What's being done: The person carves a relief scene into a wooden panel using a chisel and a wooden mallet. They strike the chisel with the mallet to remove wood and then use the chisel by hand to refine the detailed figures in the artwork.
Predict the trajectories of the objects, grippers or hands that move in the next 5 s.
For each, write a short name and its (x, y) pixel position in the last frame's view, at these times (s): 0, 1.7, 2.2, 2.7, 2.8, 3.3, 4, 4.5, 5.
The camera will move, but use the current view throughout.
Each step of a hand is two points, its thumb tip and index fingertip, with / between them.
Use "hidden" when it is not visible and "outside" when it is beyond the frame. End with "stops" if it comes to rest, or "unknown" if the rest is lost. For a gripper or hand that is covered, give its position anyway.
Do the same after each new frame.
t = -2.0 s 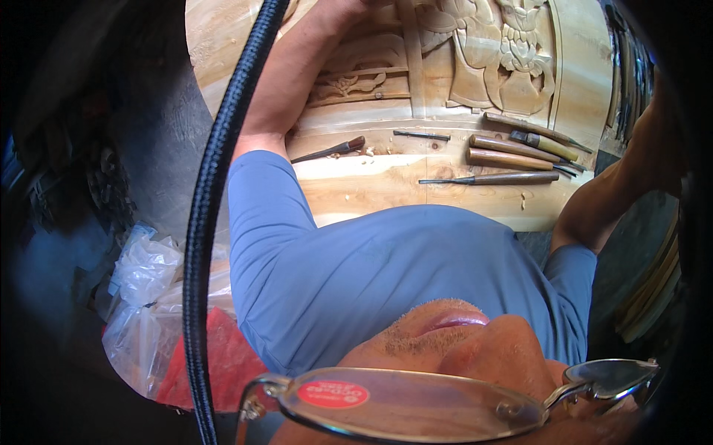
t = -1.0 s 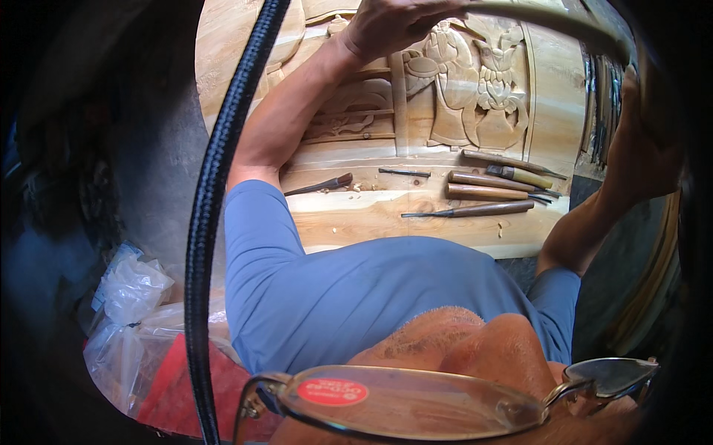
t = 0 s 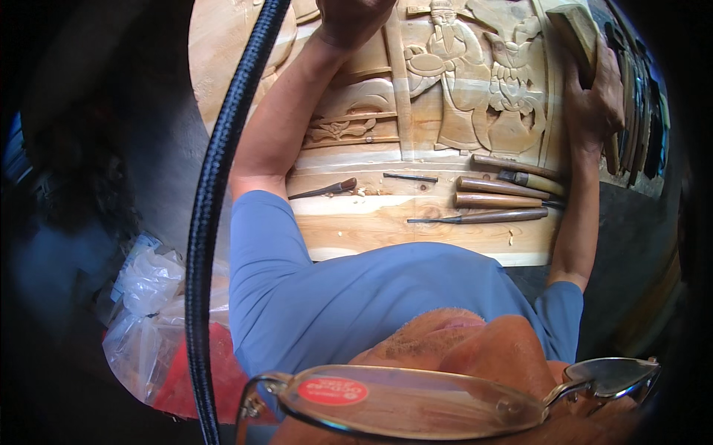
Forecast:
wooden mallet: (584, 50) hidden hidden (567, 52) (564, 45) (561, 41) (581, 64) (590, 74) (590, 74)
chisel with light brown handle: hidden (427, 178) (406, 176) stops
left hand: outside (359, 214)/(371, 201) (358, 201)/(363, 193) (432, 226)/(430, 220) (437, 226)/(438, 218) (436, 223)/(439, 213) (429, 199)/(428, 191) stops

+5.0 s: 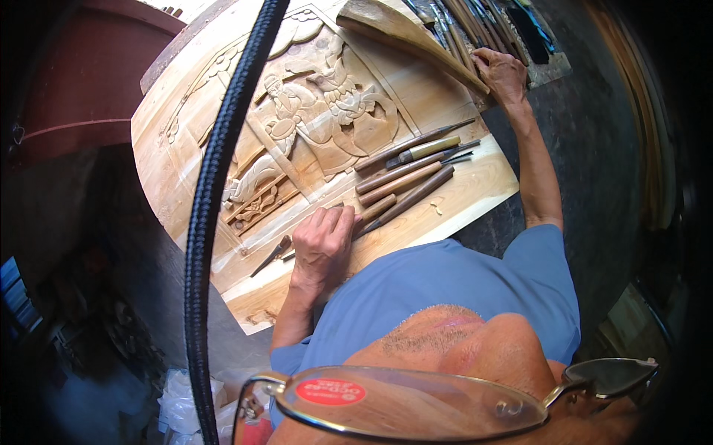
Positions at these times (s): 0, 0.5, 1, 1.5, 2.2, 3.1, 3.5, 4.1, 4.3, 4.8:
wooden mallet: (410, 40) (410, 40) (410, 40) (410, 40) (410, 40) (410, 40) (410, 40) (410, 40) (410, 40) (396, 28)
flat chisel with long dark brown handle: hidden hidden hidden hidden hidden hidden hidden (360, 174) (347, 165) (217, 129)
left hand: (354, 218)/(349, 213) (357, 217)/(351, 214) (356, 215)/(350, 211) (358, 216)/(350, 209) (355, 218)/(348, 209) (344, 209)/(338, 206) (335, 206)/(336, 192) (297, 197)/(299, 176) (283, 176)/(284, 166) (249, 126)/(244, 120)
right hand: (474, 55)/(476, 50) (493, 48)/(494, 41) (482, 48)/(486, 45) (466, 51)/(475, 50) (472, 54)/(481, 53) (500, 37)/(505, 36) (511, 28)/(518, 27) (394, 178)/(381, 168) (390, 133)/(367, 133) (392, 47)/(394, 11)

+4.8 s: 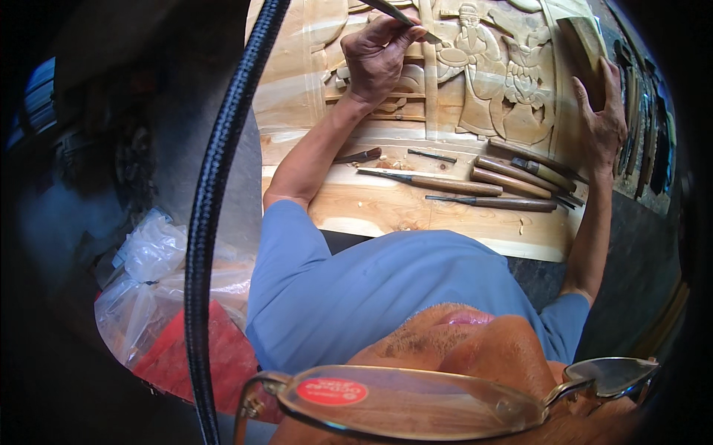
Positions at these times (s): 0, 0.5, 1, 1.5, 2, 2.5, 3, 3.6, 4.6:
wooden mallet: (590, 67) (589, 65) (587, 65) (589, 64) (585, 63) (608, 104) hidden hidden hidden
flat chisel with long dark brown handle: (384, 8) (401, 24) (361, 21) (435, 142) (353, 52) (382, 41) (411, 32) (386, 28) (390, 31)
left hand: (420, 29)/(419, 20) (417, 41)/(422, 28) (430, 45)/(424, 35) (443, 82)/(444, 63) (432, 52)/(425, 45) (428, 42)/(431, 28) (430, 45)/(429, 34) (441, 58)/(439, 58) (438, 49)/(437, 41)
right hand: (580, 78)/(602, 58) (578, 75)/(597, 59) (578, 77)/(597, 59) (580, 81)/(595, 60) (585, 83)/(596, 59) (628, 84)/(619, 54) unknown

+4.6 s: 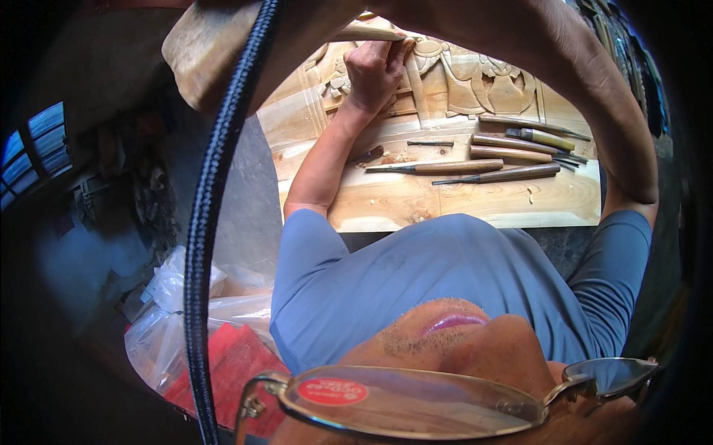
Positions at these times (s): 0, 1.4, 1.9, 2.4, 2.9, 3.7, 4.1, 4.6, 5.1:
flat chisel with long dark brown handle: (359, 34) (367, 35) (354, 38) (347, 39) (339, 40) (358, 35) (353, 35) stops
left hand: (407, 41)/(403, 33) (401, 58)/(401, 45) (407, 45)/(401, 40) (404, 46)/(398, 41) (399, 41)/(393, 36) (395, 60)/(395, 42) (396, 55)/(388, 36) (396, 59)/(395, 41) (402, 39)/(396, 35)

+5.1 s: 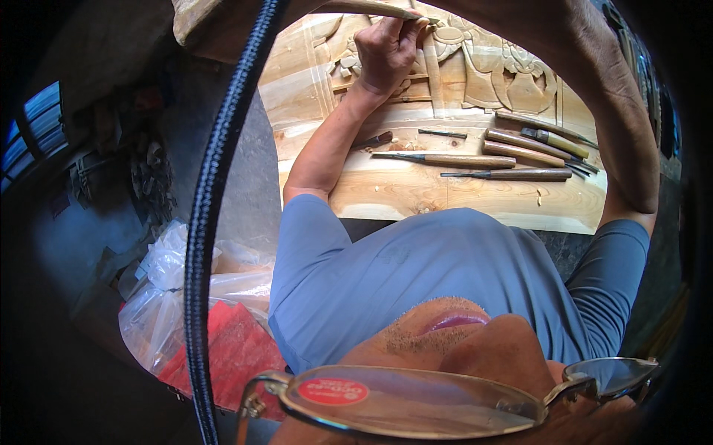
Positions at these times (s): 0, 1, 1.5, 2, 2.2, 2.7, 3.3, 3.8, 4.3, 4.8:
wooden mallet: (212, 28) (174, 56) (222, 12) (596, 43) (586, 48) (581, 50) (577, 47) (578, 48) (585, 49) (586, 47)
flat chisel with long dark brown handle: (365, 8) (362, 19) (364, 16) (251, 32) (240, 32) (387, 7) (338, 40) (470, 121) (425, 110) (410, 115)
left hand: (422, 20)/(416, 15) (420, 24)/(420, 19) (415, 22)/(410, 17) (392, 12)/(392, 9) (386, 8)/(388, 5) (389, 7)/outside (390, 63)/(392, 55) (420, 151)/(421, 142) (365, 123)/(372, 118) (340, 117)/(343, 110)
right hand: outside outside outside (581, 46)/(594, 22) (569, 46)/(591, 27) (566, 47)/(584, 27) (562, 47)/(581, 25) (562, 46)/(581, 25) (566, 48)/(584, 31) (567, 49)/(585, 33)

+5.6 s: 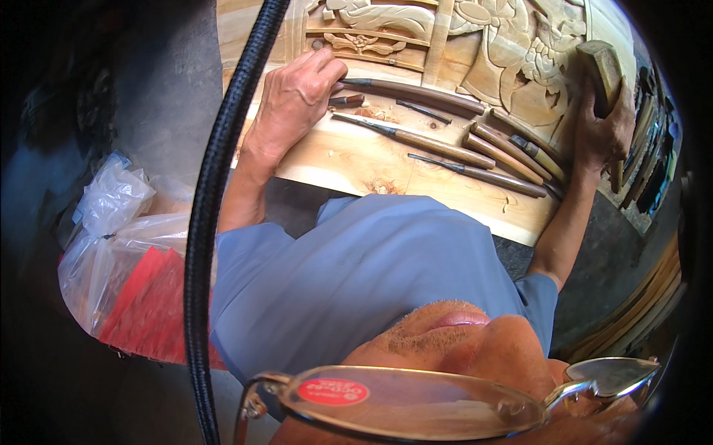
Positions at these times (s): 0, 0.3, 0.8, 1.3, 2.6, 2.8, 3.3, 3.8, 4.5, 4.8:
flat chisel with long dark brown handle: (401, 90) (419, 33) hidden hidden hidden hidden hidden hidden (459, 123) (421, 163)
left hand: (338, 82)/(338, 72) (343, 56)/(342, 46) outside outside outside outside outside outside (394, 148)/(395, 138) (364, 159)/(367, 150)

